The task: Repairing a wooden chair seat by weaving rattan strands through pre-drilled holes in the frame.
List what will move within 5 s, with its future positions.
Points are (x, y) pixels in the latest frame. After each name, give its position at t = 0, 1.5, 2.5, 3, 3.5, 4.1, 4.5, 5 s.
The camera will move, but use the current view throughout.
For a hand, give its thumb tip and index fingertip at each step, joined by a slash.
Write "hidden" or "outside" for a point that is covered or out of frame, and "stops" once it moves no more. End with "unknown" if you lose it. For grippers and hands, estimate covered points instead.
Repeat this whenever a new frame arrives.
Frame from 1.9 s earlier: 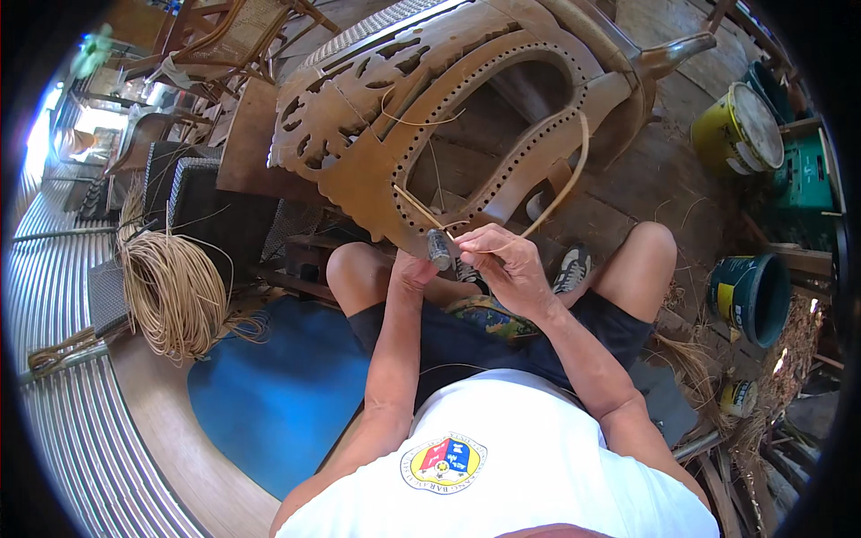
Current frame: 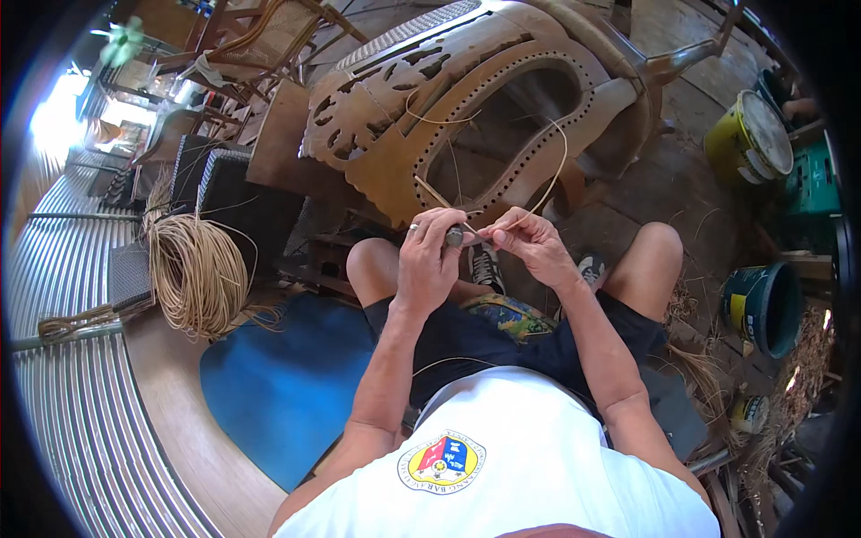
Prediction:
thin rattan strand: (557, 175) (546, 157) (548, 152) (609, 189) (621, 210) (544, 204) (539, 200) (561, 177)
awl with gray handle: (453, 237) (460, 239) (428, 223) (472, 229) (471, 228) (469, 235) stops
left hand: (466, 235)/(456, 214) (475, 240)/(462, 220) (444, 224)/(431, 207) (475, 237)/(477, 213) (484, 238)/(464, 187) (471, 227)/(464, 189) stops
right hand: (498, 235)/(494, 234) (516, 182)/(513, 189) (516, 180)/(515, 187) (608, 188)/(601, 190) (761, 214)/(767, 208) (537, 253)/(541, 215) (577, 199)/(574, 190) (586, 167)/(578, 163)

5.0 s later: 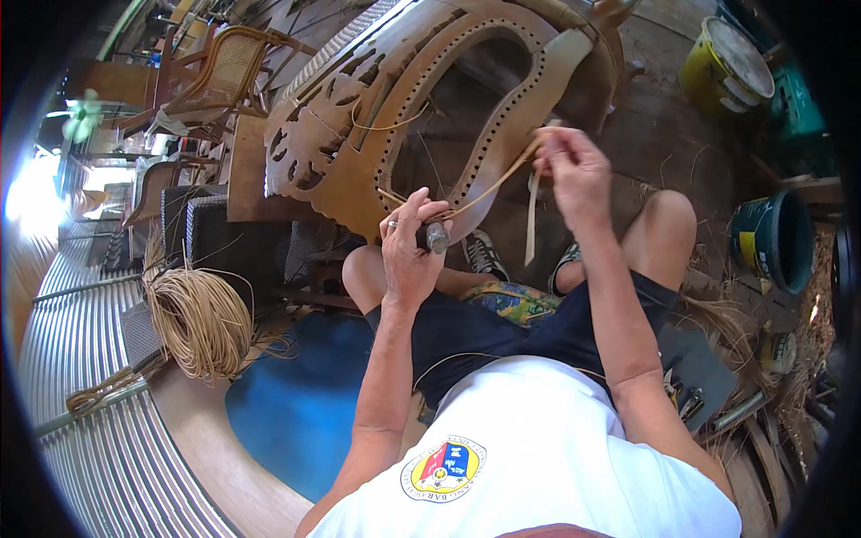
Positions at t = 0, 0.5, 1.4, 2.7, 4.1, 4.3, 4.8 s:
thin rattan strand: (527, 152) (549, 123) (511, 180) (520, 305) (523, 324) (556, 292) (589, 225)
left hand: (447, 224)/(427, 189) (354, 206)/(363, 144) (473, 294)/(476, 283) (445, 237)/(455, 237) (445, 244)/(458, 242) (438, 256)/(451, 257) (441, 249)/(451, 234)
right hand: (551, 136)/(542, 134) (644, 67)/(643, 55) (514, 159)/(506, 149) (479, 230)/(473, 214) (470, 247)/(464, 230) (469, 236)/(463, 222) (471, 227)/(478, 218)

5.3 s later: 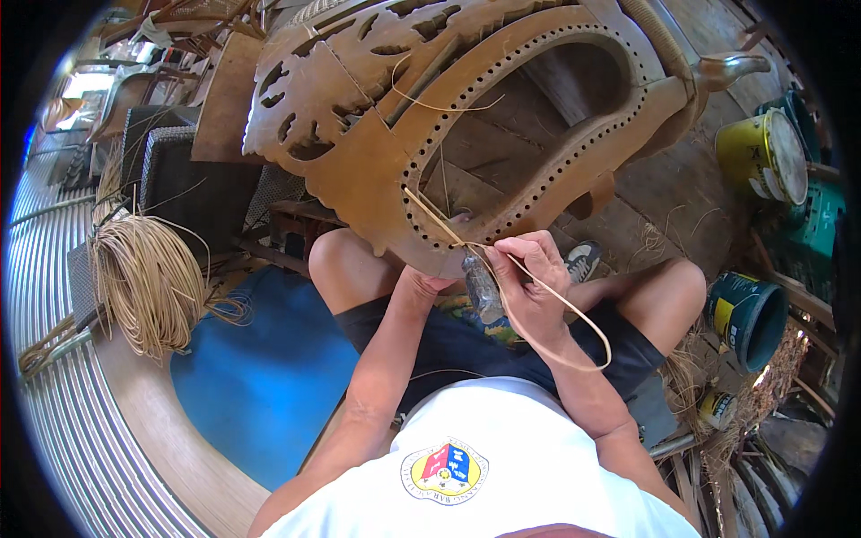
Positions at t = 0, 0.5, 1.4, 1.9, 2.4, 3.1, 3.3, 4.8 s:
thin rattan strand: (605, 356) (523, 271) (516, 254) (363, 242) (356, 265) (354, 254) (347, 253) hidden
left hand: (438, 229)/(465, 217) (415, 198)/(425, 195) (451, 232)/(472, 218) (415, 209)/(435, 204) (444, 227)/(462, 208) (452, 213)/(464, 207) (456, 209)/(470, 203) (399, 185)/(430, 171)
right hand: (495, 254)/(501, 245) (488, 255)/(492, 242) (490, 265)/(492, 240) (486, 259)/(495, 260) (482, 254)/(495, 261) (520, 248)/(523, 220) (497, 241)/(498, 221) (605, 446)/(607, 445)

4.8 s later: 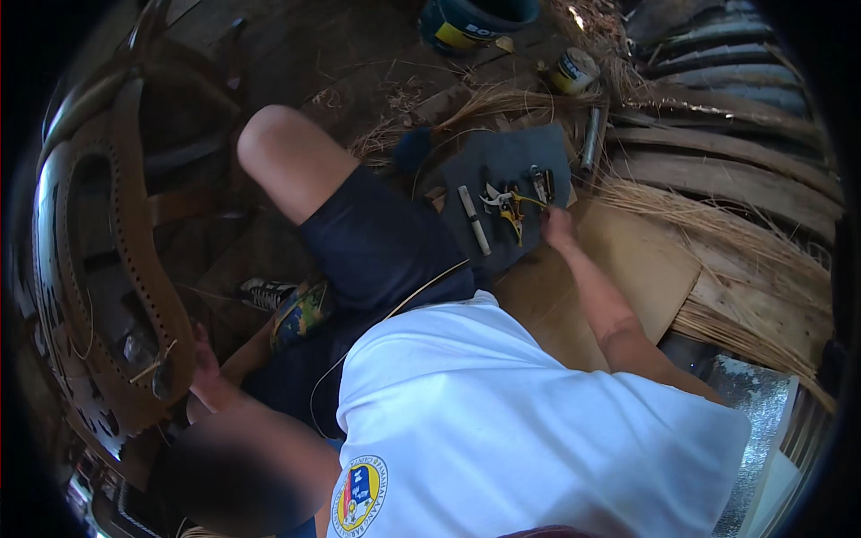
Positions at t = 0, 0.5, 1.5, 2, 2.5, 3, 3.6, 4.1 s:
thin rattan strand: hidden hidden (189, 438) (188, 428) (188, 426) (192, 418) stops
awl with gray handle: (137, 348) (137, 348) (137, 348) (137, 348) (137, 348) (172, 365) (165, 301) (183, 309)
small hammer: (542, 187) (538, 188) (179, 279) (152, 301) (144, 306) (155, 344) (162, 301) (183, 324)
left hand: (167, 359)/(164, 330) (166, 355)/(162, 328) (181, 325)/(179, 306) (185, 310)/(181, 294) (179, 309)/(177, 293) (190, 300)/(182, 291) stops
right hand: (540, 218)/(542, 214) (530, 191)/(538, 186) (195, 264)/(177, 257) (161, 288)/(146, 305) (161, 297)/(138, 301) (185, 373)/(157, 363) (167, 333)/(148, 311) (184, 349)/(158, 341)

